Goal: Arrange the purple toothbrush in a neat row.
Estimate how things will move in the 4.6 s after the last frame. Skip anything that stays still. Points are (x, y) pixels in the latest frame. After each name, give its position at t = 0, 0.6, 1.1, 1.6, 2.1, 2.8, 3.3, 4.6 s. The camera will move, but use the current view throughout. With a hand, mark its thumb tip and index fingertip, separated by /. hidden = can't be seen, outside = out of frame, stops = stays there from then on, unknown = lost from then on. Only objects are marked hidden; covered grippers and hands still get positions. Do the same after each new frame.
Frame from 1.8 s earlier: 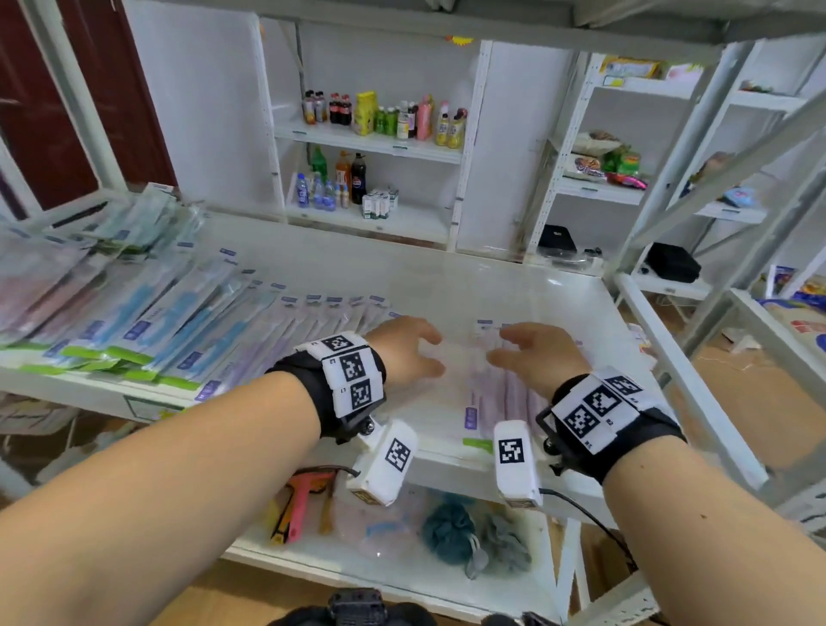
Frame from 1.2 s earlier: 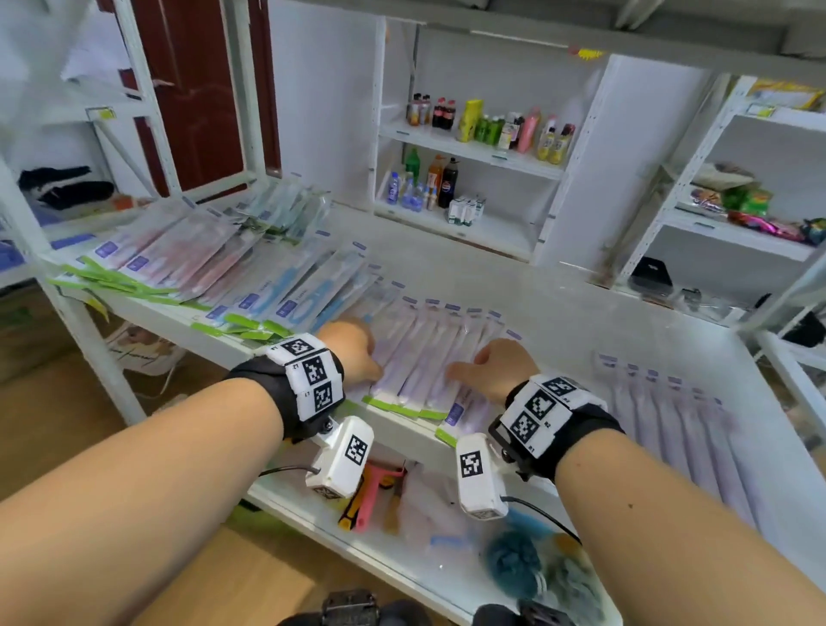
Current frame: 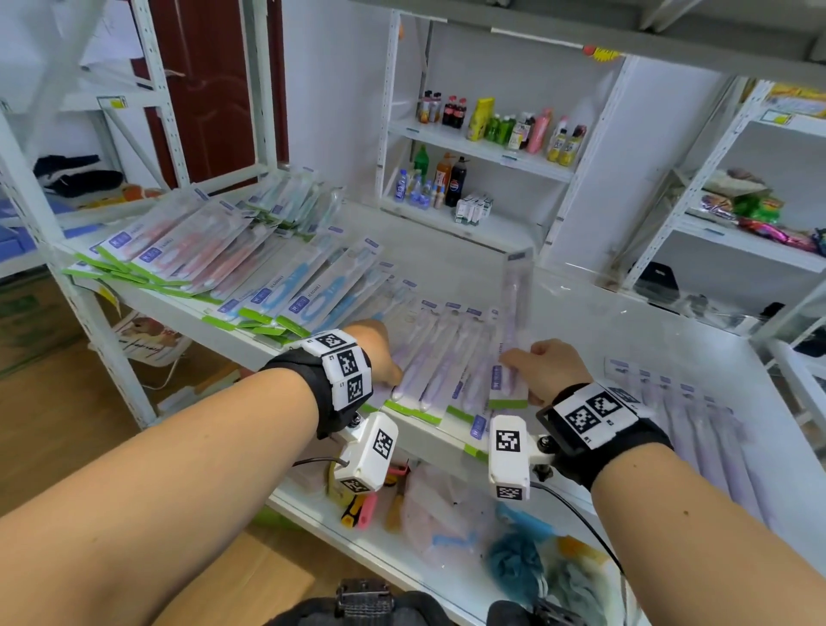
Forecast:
purple toothbrush pack: (512, 329) (626, 338) (742, 419) (771, 458) (773, 465) (748, 469) (747, 470) (744, 446)
purple toothbrush pack: (398, 342) (481, 313) (608, 401) (606, 413) (611, 418) (603, 425) (601, 424) (606, 404)
left hand: (396, 378)/(376, 364) (465, 319)/(457, 336) (577, 406)/(589, 417) (580, 416)/(595, 421) (590, 419)/(600, 409) (586, 426)/(580, 400) (585, 426)/(582, 397) (583, 389)/(582, 366)
right hand: (504, 358)/(524, 369) (626, 366)/(618, 369) (754, 456)/(741, 435) (783, 493)/(764, 469) (779, 500)/(764, 481) (762, 493)/(762, 486) (759, 491)/(759, 485) (773, 450)/(776, 453)

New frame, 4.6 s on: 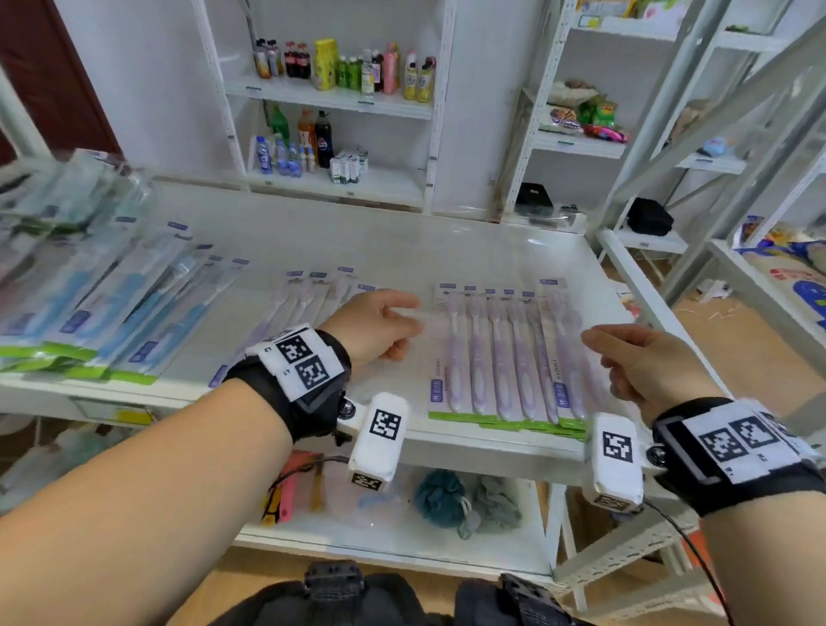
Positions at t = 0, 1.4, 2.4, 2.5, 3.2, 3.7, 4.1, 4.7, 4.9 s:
purple toothbrush pack: (274, 323) (225, 335) (361, 274) (377, 279) (474, 306) (502, 331) (511, 345) stops
purple toothbrush pack: hidden (360, 339) (489, 304) (512, 308) (552, 334) (545, 349) stops
left hand: (417, 324)/(417, 301) (228, 367)/(207, 362) (344, 290)/(349, 297) (363, 301)/(369, 301) (453, 337)/(464, 336) (478, 354)/(491, 356) (491, 363)/(502, 347) (498, 364)/(505, 341) (500, 364)/(504, 334)
right hand: (582, 331)/(586, 333) (340, 372)/(377, 365) (502, 331)/(485, 328) (519, 341)/(502, 333) (567, 355)/(570, 361) (561, 359)/(566, 370) (562, 368)/(562, 377) (572, 364)/(578, 347) (559, 369)/(568, 351)

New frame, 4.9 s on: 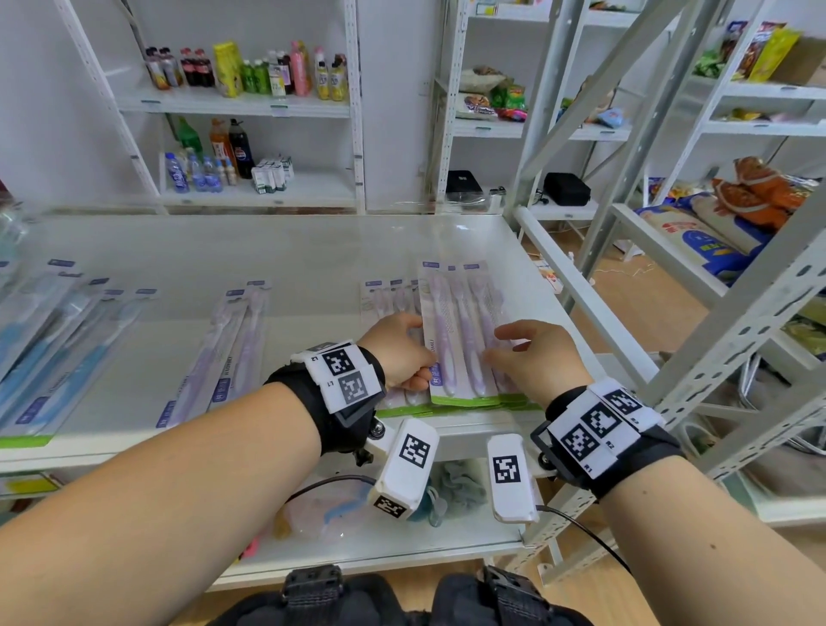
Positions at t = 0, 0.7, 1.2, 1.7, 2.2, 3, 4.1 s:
purple toothbrush pack: (201, 360) (201, 360) (201, 360) (204, 361) (207, 362) (158, 360) (281, 305)
purple toothbrush pack: (241, 347) (241, 347) (241, 347) (241, 347) (241, 347) (268, 335) (363, 307)
left hand: (429, 352)/(430, 322) (431, 352)/(430, 356) (410, 344)/(420, 320) (254, 337)/(250, 312) (199, 397)/(174, 359) (145, 416)/(134, 405) (269, 349)/(272, 349)
right hand: (483, 347)/(491, 328) (469, 358)/(486, 323) (466, 340)/(478, 309) (338, 327)/(350, 298) (218, 387)/(258, 353) (265, 390)/(313, 360) (390, 367)/(384, 367)

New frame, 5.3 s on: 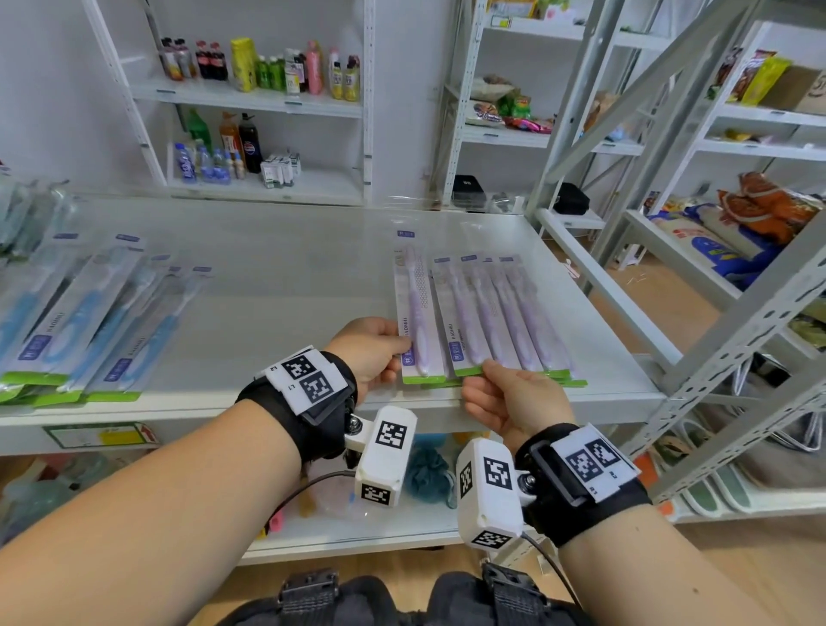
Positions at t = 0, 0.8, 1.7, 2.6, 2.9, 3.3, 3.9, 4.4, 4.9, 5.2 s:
row of purple toothbrush packs: (480, 323) (480, 323) (480, 323) (480, 323) (480, 323) (480, 330) (481, 322) (476, 296) (473, 259) (470, 246)
purple toothbrush pack: (537, 316) (537, 316) (537, 316) (537, 316) (537, 316) (535, 315) (533, 310) (523, 285) (513, 251) (507, 240)
purple toothbrush pack: (490, 314) (490, 314) (490, 314) (490, 314) (490, 314) (492, 315) (489, 312) (483, 287) (480, 251) (475, 240)
purple toothbrush pack: (514, 316) (514, 316) (514, 316) (514, 316) (514, 316) (514, 316) (511, 312) (503, 286) (498, 252) (492, 241)
purple toothbrush pack: (417, 307) (439, 312) (440, 315) (441, 317) (443, 316) (441, 319) (440, 314) (441, 288) (444, 250) (442, 237)
purple toothbrush pack: (458, 316) (464, 316) (468, 316) (466, 317) (466, 317) (466, 317) (465, 314) (462, 287) (462, 251) (459, 239)
left hand: (403, 344)/(413, 341) (429, 339)/(437, 312) (428, 342)/(425, 299) (454, 326)/(444, 301) (461, 335)/(448, 306) (443, 331)/(456, 312) (439, 336)/(447, 304) (438, 303)/(441, 285) (438, 263)/(447, 254) (436, 250)/(444, 240)
right hand: (480, 359)/(476, 371) (484, 363)/(478, 381) (501, 364)/(497, 380) (492, 331)/(511, 299) (497, 330)/(514, 299) (547, 332)/(544, 308) (549, 335)/(547, 337) (539, 308)/(526, 301) (521, 270)/(515, 260) (516, 254)/(513, 245)

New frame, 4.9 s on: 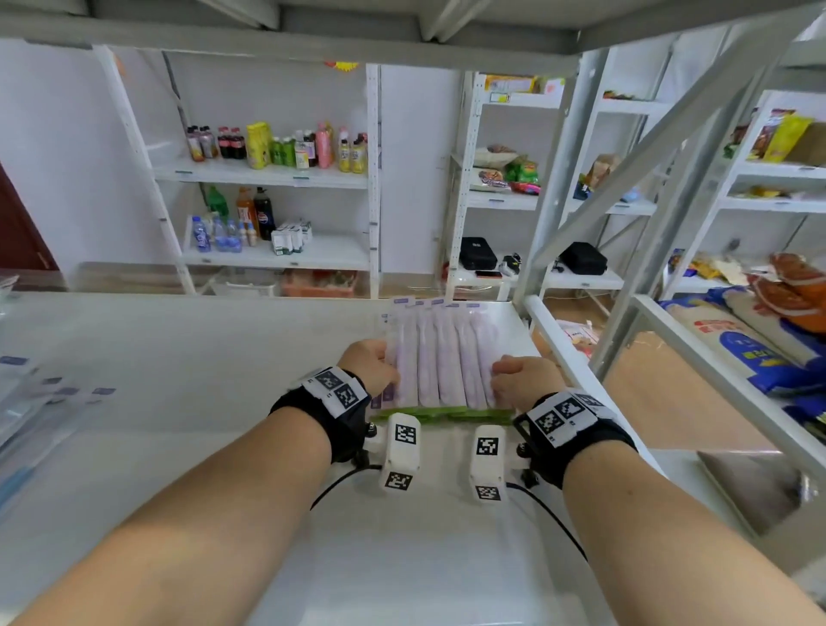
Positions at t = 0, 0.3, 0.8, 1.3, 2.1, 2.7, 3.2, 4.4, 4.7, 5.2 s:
row of purple toothbrush packs: (439, 367) (438, 347) (438, 342) stops
purple toothbrush pack: (487, 359) (481, 341) (483, 336) stops
purple toothbrush pack: (447, 358) (444, 340) (445, 335) stops
purple toothbrush pack: (469, 359) (464, 341) (465, 336) stops
purple toothbrush pack: (404, 356) (405, 337) (404, 334) stops
purple toothbrush pack: (425, 358) (424, 339) (425, 335) stops
bunch of blue toothbrush packs: (28, 419) (28, 419) (28, 419) (28, 419) (28, 419) (45, 446) (110, 445) (89, 471) (67, 481) (67, 481)
blue toothbrush pack: outside outside outside outside outside (4, 484) (111, 475) (185, 467) (189, 477) (203, 473)
left hand: (389, 378)/(402, 365) (390, 359)/(404, 343) (394, 347)/(385, 321) (353, 377)/(341, 345) outside outside outside outside outside outside
right hand: (495, 384)/(489, 368) (490, 362)/(489, 348) (488, 347)/(490, 329) (420, 370)/(420, 345) outside/(8, 437) outside (41, 492)/(96, 457) (134, 474)/(177, 446) (148, 485)/(189, 444) (195, 520)/(214, 529)

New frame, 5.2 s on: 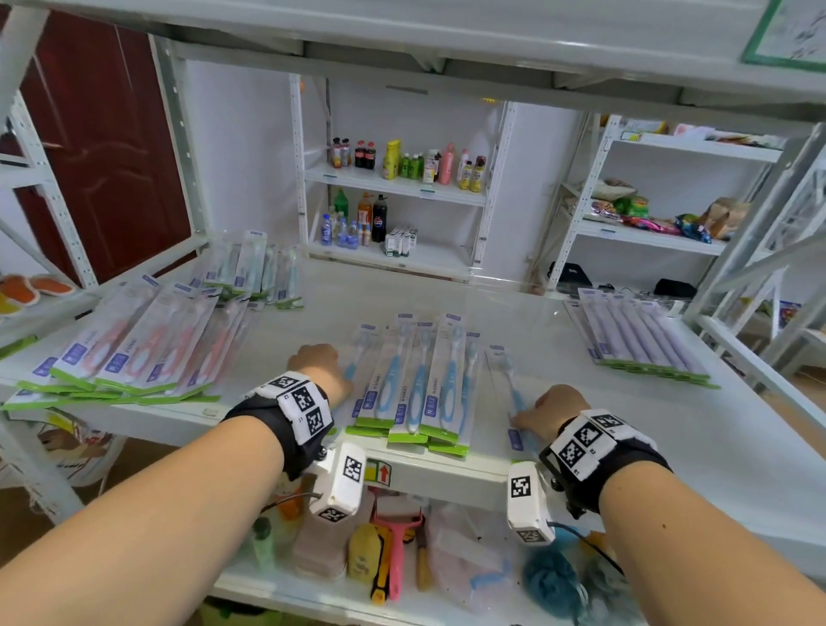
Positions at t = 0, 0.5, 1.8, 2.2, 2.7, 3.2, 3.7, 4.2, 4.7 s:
blue toothbrush pack: (352, 365) (343, 370) (723, 439) (739, 445) (741, 450) (750, 460) (757, 464) (747, 459) (721, 399)
blue toothbrush pack: (511, 394) (525, 392) (769, 458) (770, 463) (760, 465) (767, 467) (770, 467) (772, 464) (744, 403)
left hand: (346, 382)/(329, 362) (344, 401)/(318, 403) (683, 455)/(693, 452) (699, 456)/(704, 458) (698, 456)/(702, 460) (722, 465)/(694, 448) (762, 485)/(714, 434) (760, 474)/(698, 422) (583, 386)/(575, 372)
right hand: (511, 423)/(536, 429) (521, 433)/(554, 433) (782, 479)/(784, 488) (777, 476)/(793, 498) (773, 475)/(771, 472) (757, 475)/(746, 454) (757, 473)/(745, 453) (769, 468)/(757, 451) (659, 417)/(656, 420)

